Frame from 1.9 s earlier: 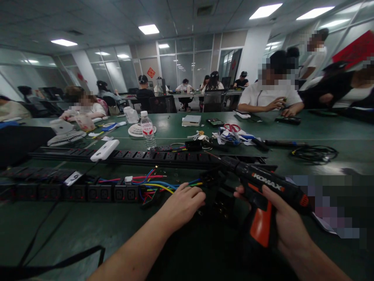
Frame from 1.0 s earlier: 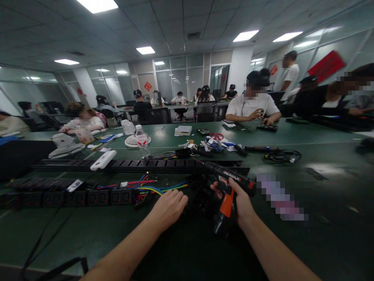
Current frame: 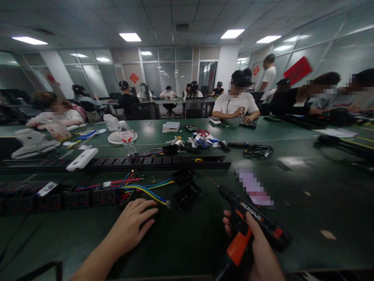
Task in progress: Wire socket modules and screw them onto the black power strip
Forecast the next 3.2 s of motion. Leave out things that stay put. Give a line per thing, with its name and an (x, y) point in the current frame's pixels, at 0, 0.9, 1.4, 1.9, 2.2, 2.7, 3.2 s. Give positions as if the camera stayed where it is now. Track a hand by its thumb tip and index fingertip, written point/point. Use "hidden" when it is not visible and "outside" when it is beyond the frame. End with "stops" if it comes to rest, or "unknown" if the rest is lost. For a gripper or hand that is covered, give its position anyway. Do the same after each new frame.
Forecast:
black and orange cordless screwdriver: (248, 220) (222, 215) (204, 199) (190, 189) stops
left hand: (152, 219)/(158, 211) (149, 216)/(157, 208) (147, 212)/(152, 210) (147, 200)/(156, 197) (161, 201)/(160, 198) (162, 193)/(160, 193) (162, 190)/(161, 189)
right hand: (241, 212)/(234, 209) (225, 208)/(221, 206) (212, 206)/(211, 207) (200, 205)/(192, 192) (194, 199)/(177, 184) (185, 204)/(178, 189) (179, 204)/(178, 189)

